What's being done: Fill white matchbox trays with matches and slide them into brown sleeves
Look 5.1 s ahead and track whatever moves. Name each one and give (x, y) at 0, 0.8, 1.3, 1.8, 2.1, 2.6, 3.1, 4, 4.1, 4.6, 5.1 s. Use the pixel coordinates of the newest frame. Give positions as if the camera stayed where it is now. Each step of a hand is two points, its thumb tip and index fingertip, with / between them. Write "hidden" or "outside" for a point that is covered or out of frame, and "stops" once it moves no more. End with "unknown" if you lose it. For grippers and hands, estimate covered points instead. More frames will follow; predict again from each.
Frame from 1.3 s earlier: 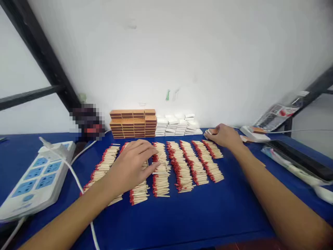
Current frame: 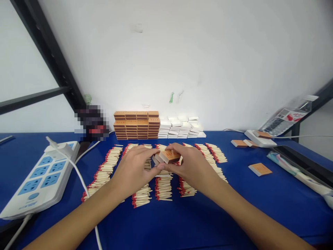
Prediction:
bunch of brown matchbox sleeves: (166, 157) (138, 119) (132, 122) (141, 114) (141, 119) (143, 121) (142, 124) (141, 123) (140, 123) (143, 121) (142, 120)
left hand: (163, 162)/(161, 153) (124, 118)/(119, 113) (121, 122)/(115, 121) (126, 123)/(127, 119) (130, 127)/(135, 123) (129, 127)/(131, 121) (125, 124)/(126, 120) (137, 127)/(135, 124) (136, 127)/(135, 124) (127, 123)/(116, 116) (127, 124)/(116, 120)
right hand: (159, 164)/(167, 158) (132, 122)/(143, 122) (127, 124)/(135, 120) (139, 117)/(144, 118) (144, 119)/(145, 119) (143, 129)/(143, 122) (142, 125)/(142, 122) (140, 125)/(141, 124) (141, 126)/(141, 124) (143, 122)/(147, 119) (152, 126)/(156, 120)

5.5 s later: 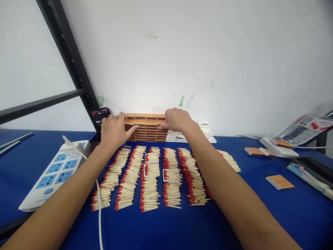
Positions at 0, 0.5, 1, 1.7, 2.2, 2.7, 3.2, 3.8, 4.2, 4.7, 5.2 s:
brown matchbox sleeve: (266, 151) (266, 151) (266, 151) (269, 151) (270, 151) (260, 149) (250, 146) (182, 161) (181, 156) (203, 142) hidden
white tray of matches: hidden hidden hidden hidden hidden hidden hidden (168, 162) (169, 157) (172, 155) (171, 153)
left hand: (137, 126)/(126, 121) (137, 126)/(126, 122) (137, 127)/(126, 121) (147, 138)/(145, 137) (154, 145)/(149, 145) (156, 147)/(150, 147) (156, 147)/(150, 148) (178, 168)/(177, 154) (175, 162)/(175, 153) (174, 162)/(171, 150) (174, 166)/(172, 157)
right hand: (160, 128)/(166, 122) (159, 132)/(163, 122) (160, 132)/(164, 123) (259, 148)/(250, 144) (267, 153)/(259, 150) unknown

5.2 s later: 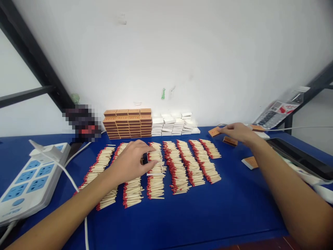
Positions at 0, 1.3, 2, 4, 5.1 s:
brown matchbox sleeve: (231, 141) (165, 156) (163, 151) (213, 134) (213, 134)
brown matchbox sleeve: (251, 162) (251, 162) (251, 162) (253, 162) (162, 148)
left hand: (158, 160)/(156, 152) (163, 165)/(162, 153) (162, 163)/(160, 147) (156, 154)/(157, 152) (163, 157)/(162, 143)

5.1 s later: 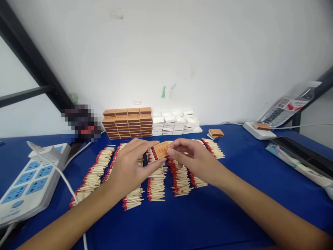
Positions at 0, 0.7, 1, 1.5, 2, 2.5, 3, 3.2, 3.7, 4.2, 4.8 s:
brown matchbox sleeve: (214, 136) (214, 136) (214, 136) (214, 136) (214, 136) (214, 136) (216, 136) (217, 136) (171, 145) (124, 119) hidden
brown matchbox sleeve: (216, 133) (216, 133) (216, 133) (216, 133) (216, 133) (216, 133) (217, 133) (218, 133) (172, 141) (126, 116) hidden
brown matchbox sleeve: (162, 149) (200, 127) (227, 123) (218, 129) (218, 131) (218, 131) (218, 130) (219, 131) (173, 138) (123, 113) hidden
white tray of matches: (152, 155) (162, 157) (165, 159) (164, 161) (166, 163) (177, 157) stops
left hand: (163, 158)/(162, 144) (161, 164)/(164, 151) (163, 168)/(162, 154) (164, 169)/(164, 157) (165, 173)/(168, 158) (161, 162)/(159, 152) (159, 161)/(159, 153) (159, 160)/(158, 152) (160, 160)/(156, 140) (127, 126)/(124, 114) (107, 116)/(104, 111)
right hand: (165, 152)/(169, 155) (201, 123)/(207, 130) (228, 119)/(235, 127) (221, 126)/(226, 129) (169, 180)/(160, 161) (182, 162)/(176, 149) (215, 140)/(210, 129) (212, 139)/(212, 134) (168, 153)/(166, 143) (125, 129)/(128, 119) (121, 122)/(122, 116)

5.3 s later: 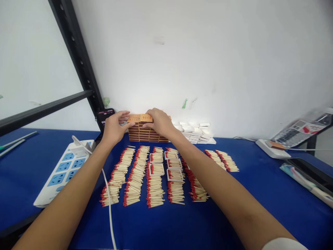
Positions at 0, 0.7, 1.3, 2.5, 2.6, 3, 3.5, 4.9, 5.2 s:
white tray of matches: (190, 165) (190, 165) (190, 165) (194, 152) (194, 152) (209, 147) (236, 155) (240, 173) (242, 174)
left hand: (137, 122)/(131, 113) (137, 125)/(131, 115) (137, 124)/(131, 116) (162, 142)/(162, 136) (162, 142)/(162, 136) (163, 143)/(163, 139) (164, 145)/(163, 142) stops
right hand: (143, 125)/(145, 119) (154, 127)/(156, 119) (161, 125)/(163, 127) (192, 156)/(190, 151) (193, 155)/(191, 150) (206, 151)/(205, 146) (232, 157)/(231, 154) (243, 164)/(239, 162) (249, 164)/(243, 162)

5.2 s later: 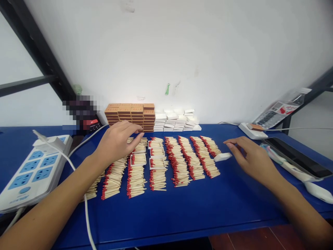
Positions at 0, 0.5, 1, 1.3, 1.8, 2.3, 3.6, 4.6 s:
white tray of matches: (222, 157) (220, 155) (221, 156) (224, 158) (240, 154) (233, 168) (199, 124) (193, 124)
right hand: (228, 147)/(224, 146) (224, 154)/(217, 151) (224, 162)/(217, 153) (227, 163)/(222, 149) (238, 160)/(239, 152) (229, 173)/(228, 169) (203, 125)/(205, 127) (199, 130)/(198, 131)

